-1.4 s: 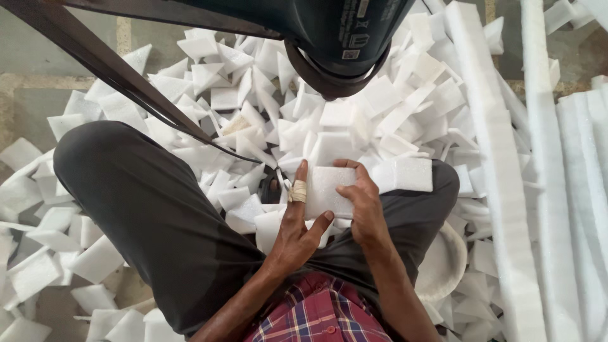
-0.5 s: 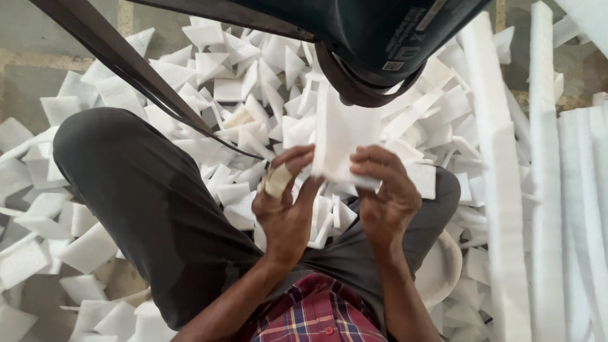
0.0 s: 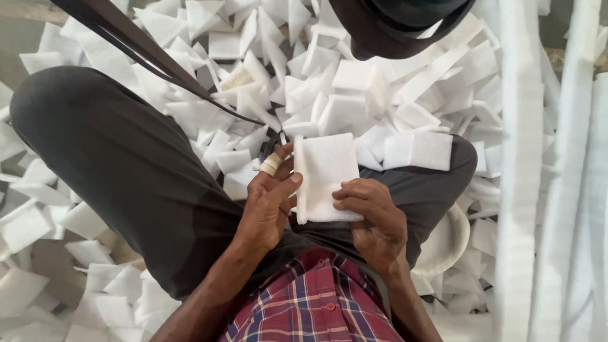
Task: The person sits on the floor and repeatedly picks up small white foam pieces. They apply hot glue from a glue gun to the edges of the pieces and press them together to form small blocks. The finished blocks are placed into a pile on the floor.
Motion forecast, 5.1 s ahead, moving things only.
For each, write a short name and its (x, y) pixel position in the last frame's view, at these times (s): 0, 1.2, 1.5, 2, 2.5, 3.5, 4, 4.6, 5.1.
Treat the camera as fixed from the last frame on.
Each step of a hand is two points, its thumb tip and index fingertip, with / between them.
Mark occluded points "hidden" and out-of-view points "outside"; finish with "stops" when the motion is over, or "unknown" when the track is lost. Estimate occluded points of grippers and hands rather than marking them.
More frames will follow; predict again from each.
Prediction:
folded white foam piece: hidden (299, 185) (299, 185) (312, 177) (367, 207) (424, 188) (422, 178) (408, 194) (384, 203)
white foam triangle: hidden hidden hidden hidden hidden hidden (315, 137) (334, 158) (353, 193)
left hand: (298, 177)/(296, 147) (214, 142)/(224, 128) (217, 144)/(225, 132) (301, 175)/(298, 169) (282, 154)/(286, 143) (330, 150)/(333, 139) (310, 128)/(307, 121) (316, 160)/(316, 148) (349, 203)/(353, 184)
right hand: (347, 212)/(340, 204) (501, 46)/(493, 16) (301, 130)/(284, 91) (331, 175)/(323, 155) (389, 209)/(384, 195) (439, 200)/(443, 167) (437, 195)/(432, 175) (411, 194)/(426, 191) (382, 209)/(412, 179)

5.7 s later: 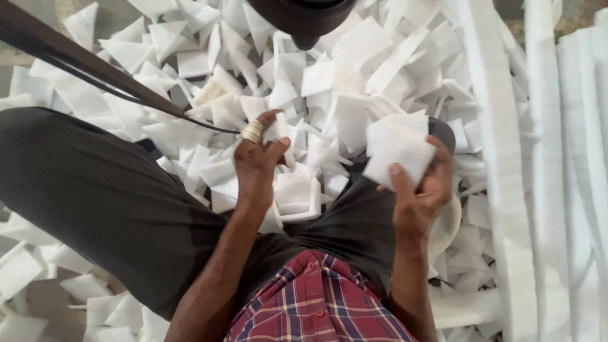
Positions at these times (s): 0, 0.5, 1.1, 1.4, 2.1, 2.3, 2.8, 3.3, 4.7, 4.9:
folded white foam piece: (399, 159) (399, 162) (396, 161) (388, 163) (342, 150) (347, 147) (340, 149) (338, 149) (322, 109) (318, 145)
white foam triangle: hidden (280, 126) (285, 130) (296, 124) (306, 146) (313, 144) (311, 142) (306, 148) hidden (293, 145)
left hand: (288, 142)/(278, 114) (327, 150)/(312, 144) (281, 131)/(277, 115) (282, 129)/(274, 116) (316, 156)/(307, 137) (319, 160)/(312, 125) (320, 159)/(312, 113) (258, 144)/(303, 113) (268, 110)/(289, 81) (257, 148)/(291, 115)
right hand: (395, 168)/(423, 140) (398, 166)/(418, 142) (395, 166)/(414, 142) (389, 170)/(409, 141) (346, 161)/(370, 123) (349, 160)/(375, 122) (339, 162)/(362, 126) (335, 156)/(357, 118) (312, 114)/(325, 81) (312, 150)/(327, 112)

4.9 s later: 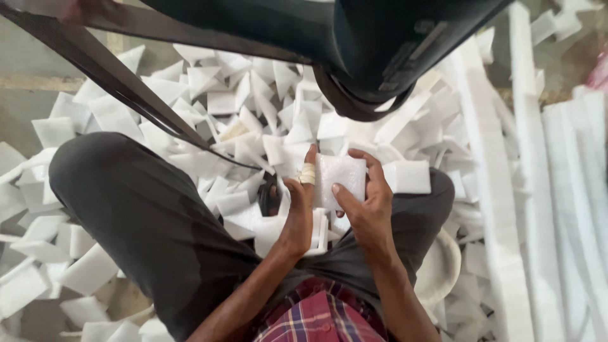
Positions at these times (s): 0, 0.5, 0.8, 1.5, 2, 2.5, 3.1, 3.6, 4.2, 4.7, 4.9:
folded white foam piece: (341, 181) (351, 200) (356, 199) (358, 190) (353, 202) (352, 205) (363, 194) (356, 140) (346, 192) (337, 195) (338, 174)
white foam triangle: (318, 181) (325, 190) (330, 196) (326, 172) (325, 191) (327, 194) (337, 191) hidden hidden hidden hidden
left hand: (286, 180)/(314, 151) (301, 209)/(320, 166) (299, 217)/(322, 168) (325, 194)/(327, 162) (323, 215)/(324, 168) (333, 223)/(331, 227) (307, 200)/(318, 165) (367, 157)/(346, 126) (348, 220)/(328, 162) (342, 220)/(316, 160) (342, 189)/(304, 137)
right hand: (337, 187)/(351, 153) (347, 209)/(362, 173) (368, 217)/(369, 170) (359, 225)/(376, 182) (359, 194)/(360, 177) (355, 193)/(357, 180) (362, 176)/(360, 165) (365, 107)/(369, 95) (345, 176)/(343, 167) (350, 182)/(341, 166) (355, 162)/(353, 138)

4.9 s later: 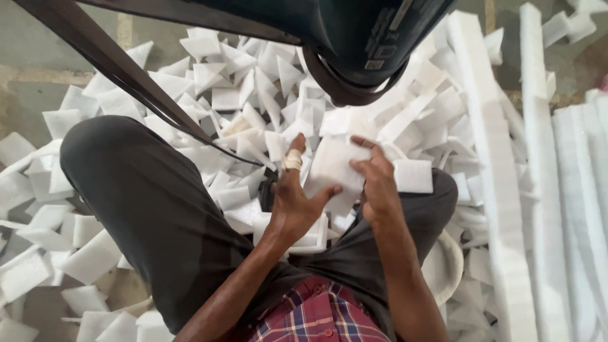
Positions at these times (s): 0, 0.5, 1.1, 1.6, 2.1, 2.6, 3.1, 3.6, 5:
folded white foam piece: (336, 173) (350, 145) (347, 135) (332, 170) (316, 184) (405, 169) hidden hidden hidden
folded white foam piece: hidden hidden (304, 232) (304, 232) (304, 232) (304, 232) (304, 232) (307, 231) (431, 213)
folded white foam piece: hidden hidden hidden hidden hidden hidden (296, 212) (296, 212) (321, 186)
left hand: (340, 188)/(303, 135) (330, 163)/(322, 125) (318, 163)/(318, 136) (304, 202)/(308, 188) (281, 200)/(289, 190) (267, 191)/(276, 185) (258, 189)/(265, 182) (268, 188)/(275, 184) (313, 197)/(307, 200)
right hand: (354, 162)/(352, 137) (373, 124)/(373, 102) (360, 160)/(356, 153) (348, 201)/(342, 193) (340, 208)/(325, 206) (407, 168)/(392, 152) (318, 169)/(316, 153) (313, 247)/(305, 202) (406, 184)/(406, 179)

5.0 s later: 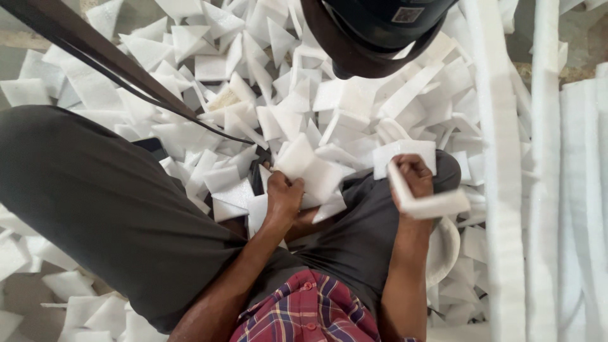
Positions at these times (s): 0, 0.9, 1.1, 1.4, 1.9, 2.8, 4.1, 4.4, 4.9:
folded white foam piece: (423, 198) (362, 145) (350, 125) (338, 122) (338, 122) hidden hidden hidden hidden
folded white foam piece: (309, 169) (312, 163) (309, 159) (319, 167) (324, 160) (327, 120) (298, 137) (314, 150) (305, 201)
left hand: (301, 180)/(296, 183) (301, 179)/(310, 169) (296, 177)/(302, 171) (294, 175)/(291, 175) (292, 163)/(308, 172) (296, 115)/(312, 135) (280, 155)/(274, 105) (296, 179)/(279, 137) (288, 215)/(289, 168)
right hand: (398, 167)/(397, 162) (375, 156)/(375, 154) (371, 152)/(366, 141) (343, 159)/(356, 131) (333, 164)/(349, 139) (334, 126)/(343, 98) (318, 136)/(323, 105) (323, 175)/(341, 139) (326, 187)/(322, 164)

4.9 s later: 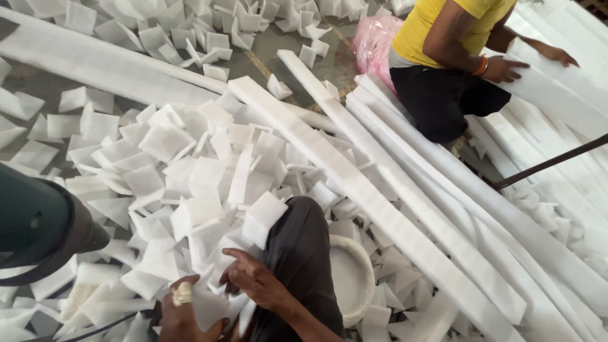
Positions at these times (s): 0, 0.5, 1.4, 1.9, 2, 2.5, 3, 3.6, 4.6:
folded white foam piece: (214, 302) (238, 269) (272, 241) (272, 234) (277, 234) (220, 283) (207, 292) (205, 293) (197, 297)
white foam triangle: hidden hidden hidden (224, 264) (214, 273) (184, 297) (181, 320) (175, 306) (169, 311)
left hand: (224, 318)/(197, 276) (187, 270)/(152, 260) (195, 241)/(158, 234) (229, 271)/(217, 265) (213, 292)/(207, 287) (180, 309)/(183, 299) (182, 316)/(165, 298) (186, 317)/(161, 288) (166, 325)/(151, 288)
right hand: (228, 274)/(221, 253) (248, 265)/(239, 244) (276, 229)/(265, 221) (279, 232)/(270, 212) (281, 231)/(276, 209) (224, 286)/(233, 247) (216, 288)/(220, 249) (210, 288)/(216, 251) (199, 294)/(200, 255)

